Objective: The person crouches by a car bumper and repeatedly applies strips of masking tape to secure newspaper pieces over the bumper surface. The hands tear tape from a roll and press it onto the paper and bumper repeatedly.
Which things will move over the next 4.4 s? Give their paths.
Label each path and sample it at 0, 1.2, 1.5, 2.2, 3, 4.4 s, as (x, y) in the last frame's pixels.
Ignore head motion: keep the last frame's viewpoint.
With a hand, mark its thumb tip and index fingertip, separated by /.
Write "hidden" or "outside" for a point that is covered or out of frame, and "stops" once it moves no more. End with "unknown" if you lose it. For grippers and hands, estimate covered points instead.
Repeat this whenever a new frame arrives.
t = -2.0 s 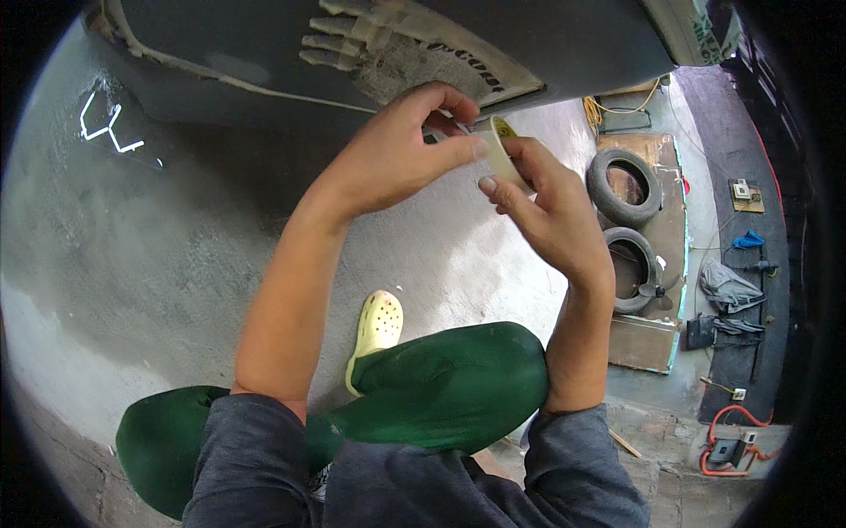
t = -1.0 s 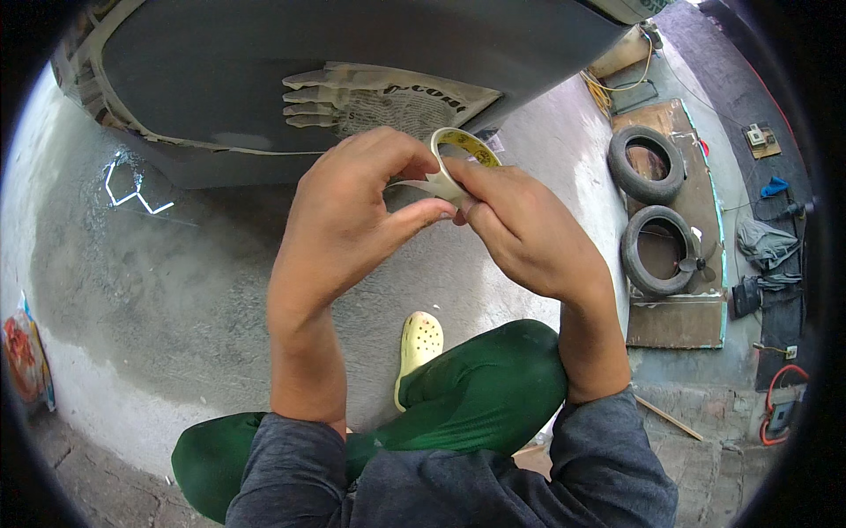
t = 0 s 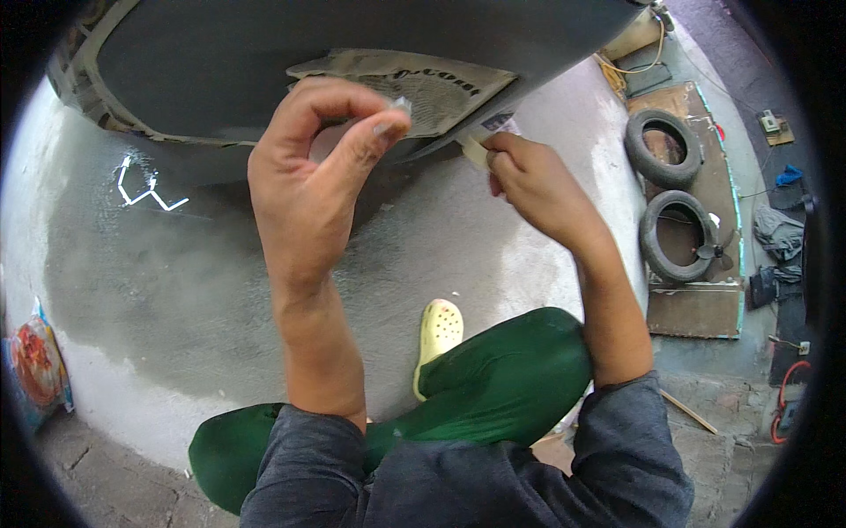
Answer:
roll of masking tape: (478, 152) (470, 156) (475, 136) (457, 117) (449, 111) (461, 142)
long strip of masking tape: (402, 107) (415, 75) (415, 59) (420, 46) (417, 41) (440, 49)
left hand: (407, 127)/(403, 114) (410, 94)/(390, 81) (412, 78)/(397, 65) (419, 61)/(394, 52) (423, 53)/(395, 56) (392, 132)/(446, 97)
right hand: (483, 159)/(474, 165) (487, 111)/(484, 109) (498, 100)/(495, 98) (482, 80)/(485, 82) (480, 72)/(488, 78) (472, 105)/(486, 88)

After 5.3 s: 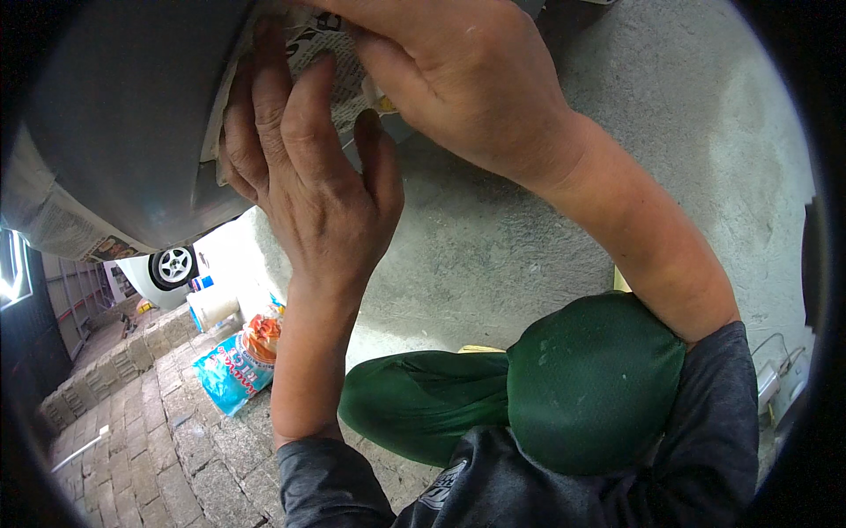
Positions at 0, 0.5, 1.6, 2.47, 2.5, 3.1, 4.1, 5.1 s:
roll of masking tape: (379, 96) hidden hidden (392, 103) (392, 103) (422, 95) (514, 145) outside
left hand: (356, 116)/(318, 54) (343, 124)/(306, 61) (345, 135)/(307, 74) (353, 124)/(323, 55) (354, 129)/(322, 62) (423, 108)/(390, 69) (338, 79)/(273, 74) (411, 69)/(418, 35)
right hand: (355, 31)/outside (362, 46)/(315, 10) (361, 45)/(319, 10) (394, 47)/outside (398, 47)/outside (398, 28)/outside (423, 92)/(438, 37) (511, 84)/(492, 5)

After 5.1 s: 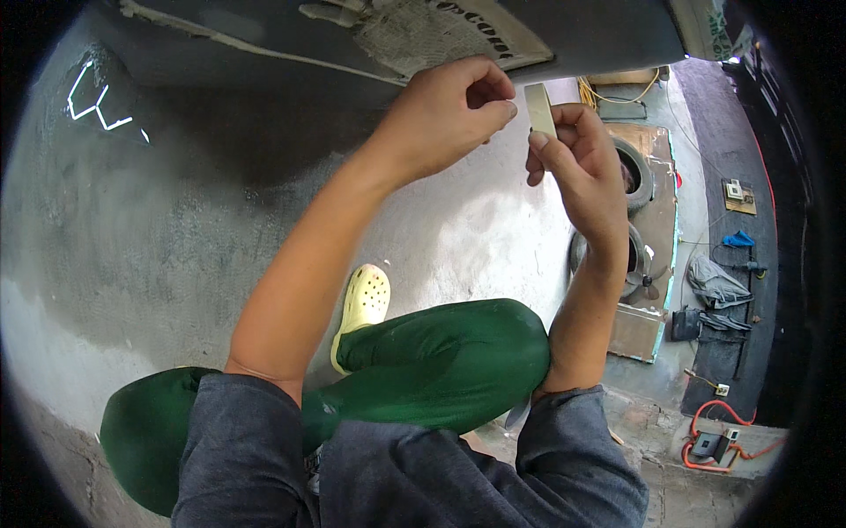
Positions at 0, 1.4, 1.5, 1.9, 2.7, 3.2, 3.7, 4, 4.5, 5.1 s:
roll of masking tape: (541, 116) (527, 109) (503, 105) (509, 163) (497, 154) (493, 143) (506, 145) (510, 149) (581, 128) (565, 118)
left hand: (509, 107)/(505, 95) (494, 104)/(491, 95) (498, 98)/(494, 90) (496, 60)/(495, 46) (508, 61)/(502, 47) (491, 70)/(509, 37) (468, 95)/(497, 47) (483, 101)/(500, 60) (566, 105)/(535, 92) (538, 106)/(535, 98)
right hand: (529, 146)/(529, 119) (509, 134)/(509, 124) (506, 129)/(517, 128) (513, 113)/(521, 80) (513, 113)/(526, 56) (513, 107)/(522, 47) (525, 113)/(536, 53) (524, 107)/(529, 85) (571, 152)/(587, 113) (570, 145)/(561, 109)

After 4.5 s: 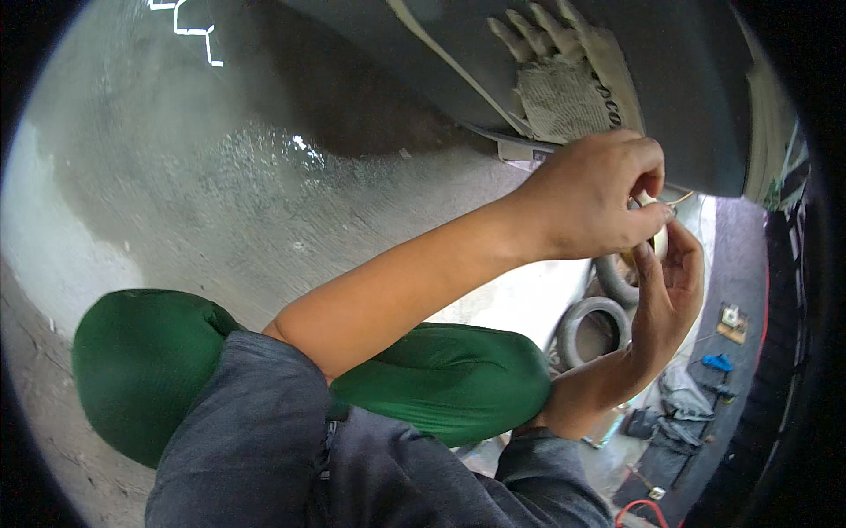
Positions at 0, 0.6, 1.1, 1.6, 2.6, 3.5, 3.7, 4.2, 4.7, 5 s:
roll of masking tape: (653, 227) (644, 214) (631, 206) (614, 196) (601, 190) (582, 162) (588, 154) (557, 164) (555, 150) (558, 140)
left hand: (654, 208)/(636, 188) (630, 197)/(627, 189) (620, 194)/(614, 186) (595, 178)/(584, 169) (600, 161)/(590, 132) (584, 109)/(574, 115) (580, 98)/(570, 107) (572, 75)/(567, 79) (548, 70)/(559, 73) (544, 76)/(569, 63)
right hand: (636, 241)/(657, 216) (640, 237)/(641, 205) (627, 229)/(628, 203) (612, 220)/(614, 188) (590, 203)/(591, 173) (574, 164)/(569, 150) (580, 149)/(581, 156) (601, 122)/(595, 112) (596, 104)/(587, 110) (601, 103)/(598, 107)

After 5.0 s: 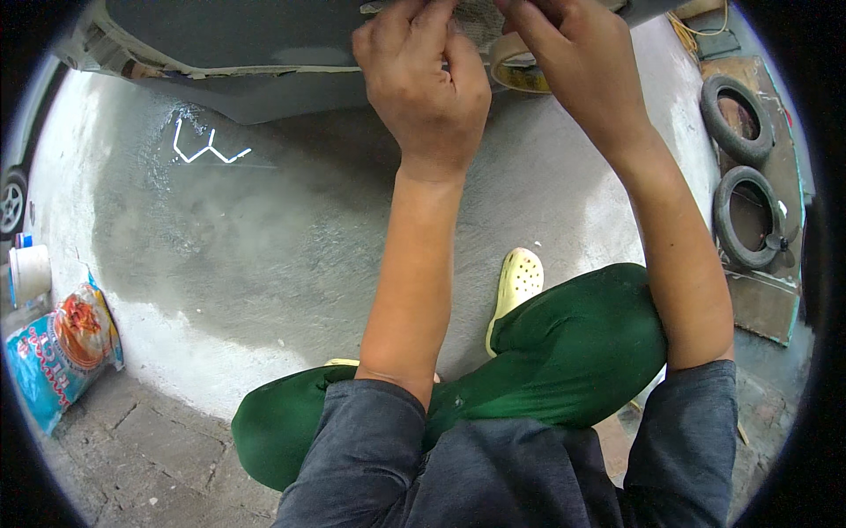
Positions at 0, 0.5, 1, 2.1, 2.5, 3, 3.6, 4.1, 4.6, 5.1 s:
roll of masking tape: (521, 63) (516, 53) (506, 46) (523, 73) (526, 75) (537, 85) (546, 91) (553, 96) (588, 75) (629, 68)
left hand: (447, 27)/outside (454, 33)/outside (445, 32)/outside (474, 40)/outside (461, 58)/outside (437, 25)/outside (490, 34)/outside (458, 34)/(446, 18) (486, 34)/(494, 29) (618, 76)/(613, 69)
right hand: outside outside outside outside/(511, 5) outside/(507, 28) (513, 5)/(517, 30) (500, 26)/outside (514, 22)/outside (571, 18)/outside (635, 99)/(631, 64)

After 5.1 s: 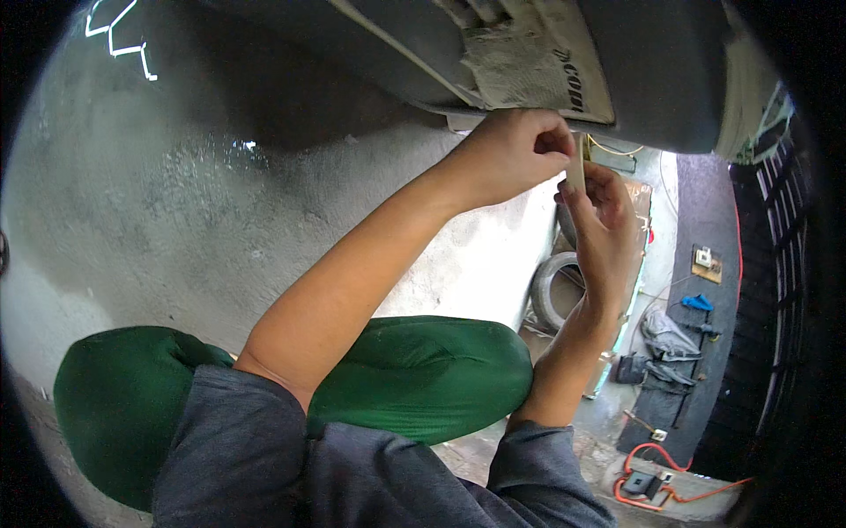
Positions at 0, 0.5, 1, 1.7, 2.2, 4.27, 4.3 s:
roll of masking tape: (576, 164) (587, 186) hidden (678, 194) (639, 216) (503, 155) (501, 155)
left hand: (569, 166)/(565, 158) (549, 173)/(544, 166) (609, 206)/(615, 189) (637, 199)/(652, 162) (617, 214)/(614, 204) (468, 55)/(480, 57) (469, 54)/(481, 55)
right hand: (564, 185)/(575, 160) (567, 213)/(570, 186) (794, 239)/(805, 222) (634, 242)/(684, 200) (613, 256)/(621, 223) (512, 103)/(515, 86) (510, 103)/(513, 76)

